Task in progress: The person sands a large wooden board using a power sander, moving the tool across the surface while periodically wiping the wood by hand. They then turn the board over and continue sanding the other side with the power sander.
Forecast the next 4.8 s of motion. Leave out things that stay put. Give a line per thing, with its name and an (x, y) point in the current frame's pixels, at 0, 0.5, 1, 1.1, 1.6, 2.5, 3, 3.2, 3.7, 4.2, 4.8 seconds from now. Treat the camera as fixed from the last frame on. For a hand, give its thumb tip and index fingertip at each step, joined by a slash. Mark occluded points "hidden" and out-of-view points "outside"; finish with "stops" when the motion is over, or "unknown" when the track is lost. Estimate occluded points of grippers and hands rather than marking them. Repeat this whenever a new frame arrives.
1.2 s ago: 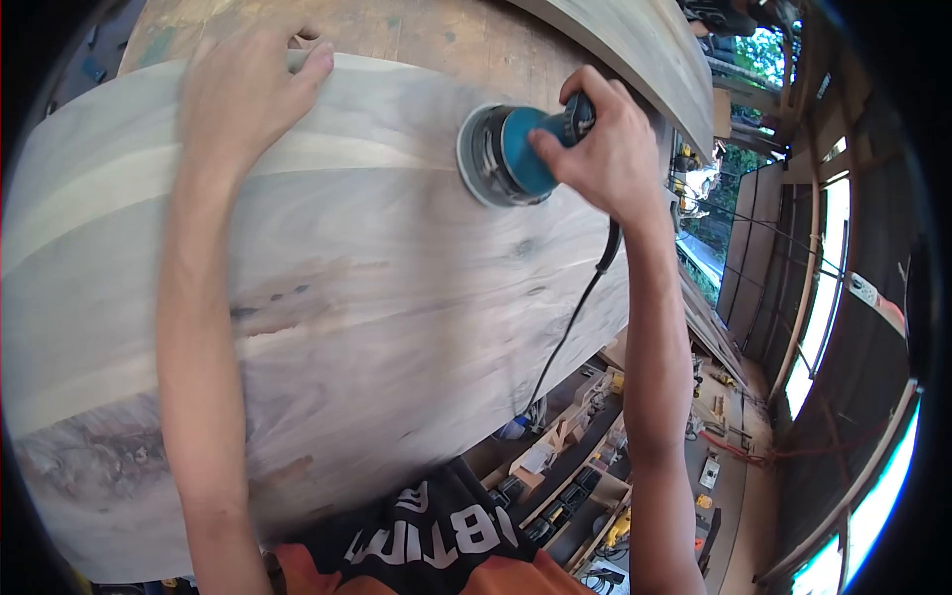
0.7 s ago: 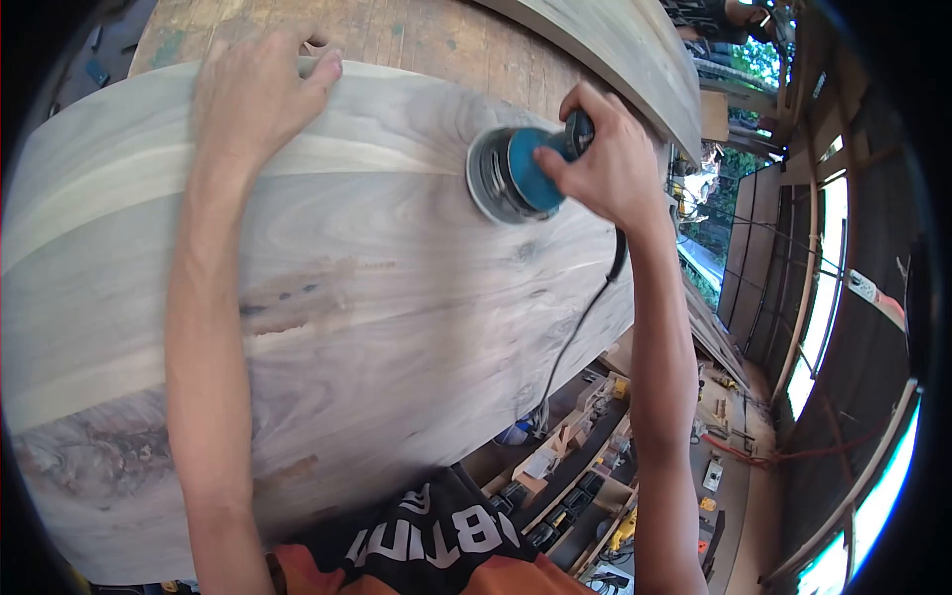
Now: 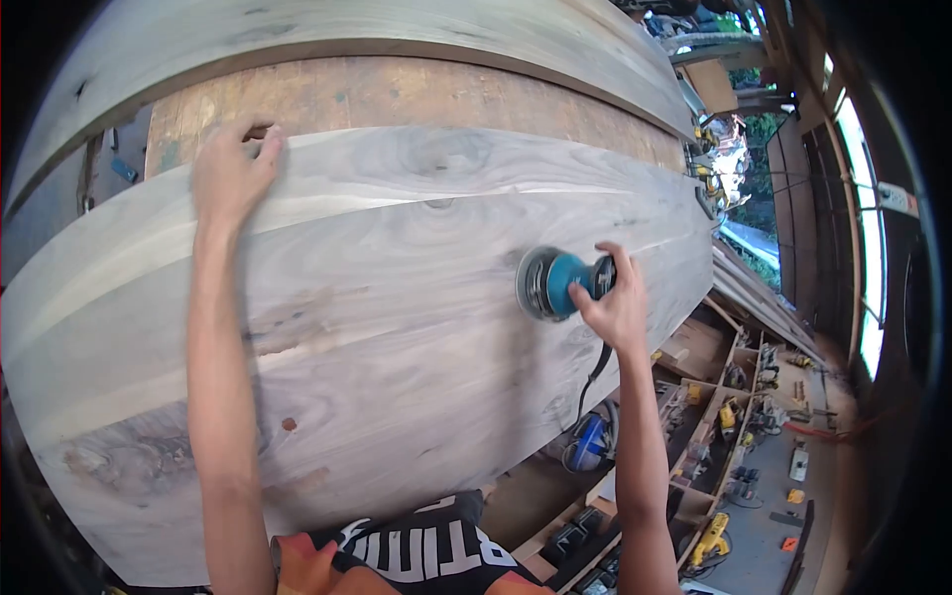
teal power sander: (562, 283) (567, 229) (534, 143) (529, 136) (523, 151) (530, 154) (538, 172) (540, 161) (529, 178) (500, 147) (485, 134)
black power cord: (583, 394) (545, 451) (520, 485) (528, 496) (561, 338) (556, 352) (567, 351) (568, 352) (561, 350) (552, 349) (545, 354)
left hand: (279, 132)/(270, 127) (575, 442)/(577, 407) (558, 555)/(555, 553) (577, 564)/(574, 561) (512, 379)/(501, 380) (517, 387)/(503, 385) (516, 386)/(500, 385) (516, 385)/(501, 383) (516, 386)/(500, 384) (519, 387)/(507, 382) (521, 388)/(509, 380)
right hand: (577, 283)/(599, 244) (583, 211)/(601, 182) (548, 119)/(566, 97) (550, 112)/(567, 93) (534, 137)/(560, 106) (542, 143)/(571, 117) (553, 160)/(577, 134) (552, 157)/(576, 132) (546, 163)/(570, 137) (517, 130)/(541, 103) (498, 122)/(523, 91)

